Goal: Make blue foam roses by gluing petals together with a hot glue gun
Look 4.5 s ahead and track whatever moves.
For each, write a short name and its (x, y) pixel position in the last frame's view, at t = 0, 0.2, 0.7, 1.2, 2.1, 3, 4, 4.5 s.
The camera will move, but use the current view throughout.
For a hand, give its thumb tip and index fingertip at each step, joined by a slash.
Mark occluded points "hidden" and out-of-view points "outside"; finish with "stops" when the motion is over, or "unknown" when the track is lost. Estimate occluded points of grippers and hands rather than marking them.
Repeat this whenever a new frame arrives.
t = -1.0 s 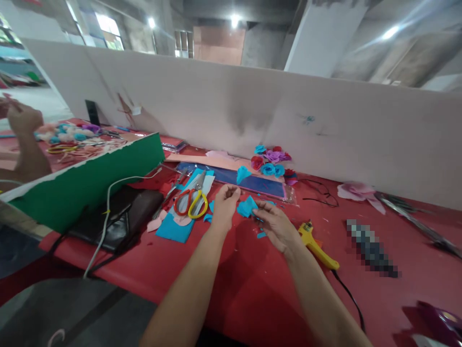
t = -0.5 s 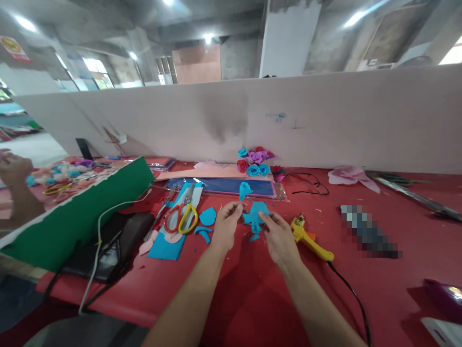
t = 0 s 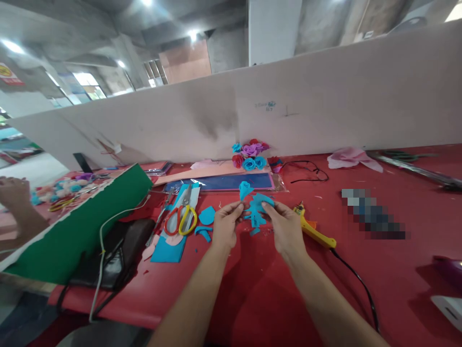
blue foam rose on a stem: (245, 189) (246, 189) (248, 192) (248, 192) (254, 200) (254, 200) (255, 201) (258, 205)
blue foam petal: (263, 202) (261, 202) (259, 203) (261, 203) (264, 205) (266, 205) (266, 210) (268, 211)
left hand: (246, 205)/(244, 203) (247, 206)/(245, 202) (248, 207)/(246, 203) (251, 210)/(248, 206) (254, 212)/(253, 210) (256, 215)/(252, 212) (256, 216)/(253, 213) (260, 218)/(256, 215)
right hand: (262, 203)/(261, 202) (262, 203)/(259, 202) (258, 207)/(256, 209) (261, 206)/(258, 210) (266, 201)/(261, 210) (275, 198)/(267, 204) (267, 201)/(259, 206) (270, 197)/(264, 193)

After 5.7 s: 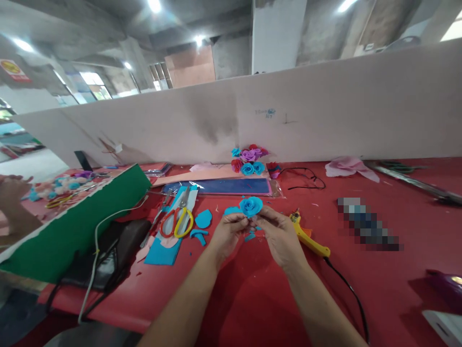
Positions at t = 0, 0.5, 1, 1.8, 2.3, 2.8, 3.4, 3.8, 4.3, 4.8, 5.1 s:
blue foam rose on a stem: (250, 206) (251, 205) (253, 206) (244, 198) (247, 201) (250, 205) (252, 206) (250, 205) (253, 203) stops
left hand: (249, 220)/(250, 220) (251, 220)/(252, 221) (250, 220)/(251, 224) (246, 215)/(245, 216) (250, 218)/(248, 218) (253, 222)/(250, 223) (252, 219)/(251, 220) (251, 220)/(249, 224) (252, 222)/(249, 219) (251, 217)/(249, 210) (249, 217)/(251, 208)

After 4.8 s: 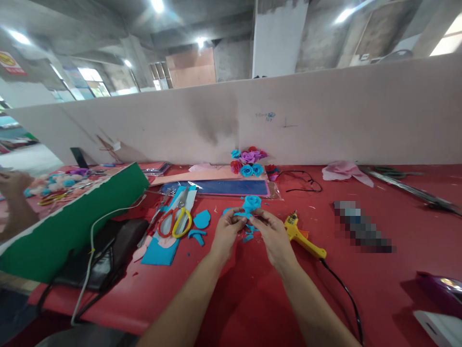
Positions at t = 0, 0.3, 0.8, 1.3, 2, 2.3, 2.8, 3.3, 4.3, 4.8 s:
blue foam rose on a stem: (252, 203) (253, 205) (253, 204) (253, 205) (251, 203) (252, 205) (251, 212) (268, 233) stops
yellow hot glue gun: (302, 239) (302, 239) (302, 239) (302, 239) (302, 239) (298, 235) (306, 234) (304, 263) (291, 257) (286, 255)
left hand: (250, 218)/(249, 211) (248, 218)/(250, 209) (249, 220)/(249, 211) (251, 220)/(249, 213) (248, 217)/(247, 213) (249, 218)/(248, 218) (246, 222)/(248, 222) (255, 237)/(261, 238) stops
right hand: (249, 217)/(249, 211) (250, 216)/(252, 211) (254, 214)/(253, 213) (254, 214)/(253, 213) (266, 220)/(263, 217) (304, 241)/(303, 229) (310, 244)/(309, 232) (299, 276)/(300, 277) (290, 267)/(294, 283) (285, 265)/(296, 289)

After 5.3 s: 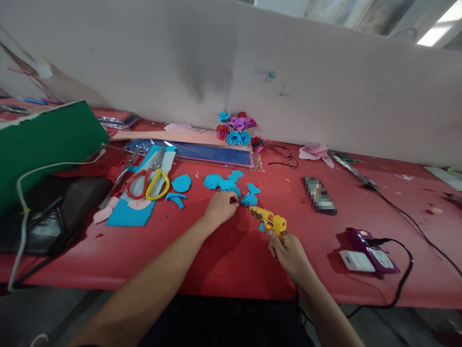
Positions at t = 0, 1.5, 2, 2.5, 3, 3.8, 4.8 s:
blue foam rose on a stem: (249, 200) (246, 225) (247, 225) (247, 225) (247, 225) (253, 177) (260, 188)
yellow hot glue gun: (269, 221) (277, 216) (276, 217) (276, 217) (277, 218) (280, 203) (294, 213)
left hand: (236, 205)/(239, 205) (234, 216)/(236, 219) (234, 217)/(237, 218) (234, 216)/(237, 218) (234, 216)/(236, 218) (242, 186)/(239, 187) (248, 195)/(246, 196)
right hand: (266, 228)/(273, 250) (280, 218)/(282, 240) (277, 224)/(284, 242) (276, 225)/(285, 243) (275, 225)/(291, 243) (269, 197)/(266, 188) (246, 197)/(248, 186)

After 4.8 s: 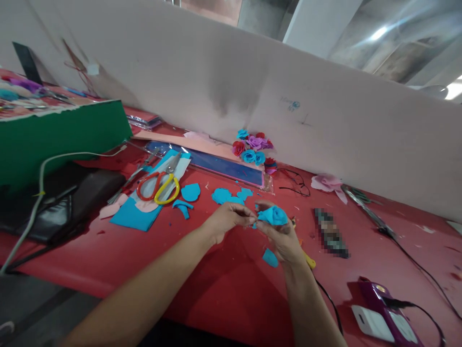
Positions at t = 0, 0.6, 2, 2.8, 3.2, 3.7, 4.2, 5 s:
blue foam rose on a stem: (273, 216) (268, 207) (271, 210) (257, 198) (265, 210) (261, 211) (261, 210) (258, 212)
left hand: (259, 221)/(256, 221) (260, 214)/(255, 217) (260, 217)/(256, 219) (252, 209)/(248, 214) (253, 212)/(251, 214) (254, 211)/(254, 211) (253, 211)/(253, 211) (250, 210)/(248, 211)
right hand: (256, 222)/(260, 211) (262, 212)/(265, 207) (262, 218)/(264, 209) (268, 216)/(270, 212) (267, 218)/(266, 216) (266, 226)/(268, 220) (267, 223)/(267, 216) (266, 222)/(262, 217)

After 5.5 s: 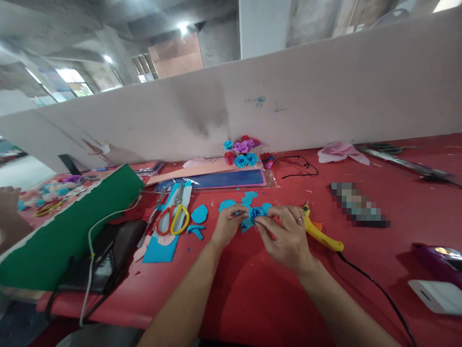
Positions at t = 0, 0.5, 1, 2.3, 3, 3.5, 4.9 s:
blue foam rose on a stem: (256, 214) (252, 211) (253, 212) (254, 211) (253, 213) (253, 214) (249, 222)
left hand: (250, 213)/(250, 214) (248, 212)/(250, 213) (248, 212)/(251, 213) (248, 211)/(249, 212) (247, 213)/(248, 213) (247, 211)/(249, 213) (247, 222)/(247, 221)
right hand: (261, 223)/(256, 221) (270, 226)/(267, 225) (266, 220)/(264, 216) (260, 220)/(258, 217) (263, 218)/(258, 219) (263, 218)/(257, 220) (264, 223)/(255, 227)

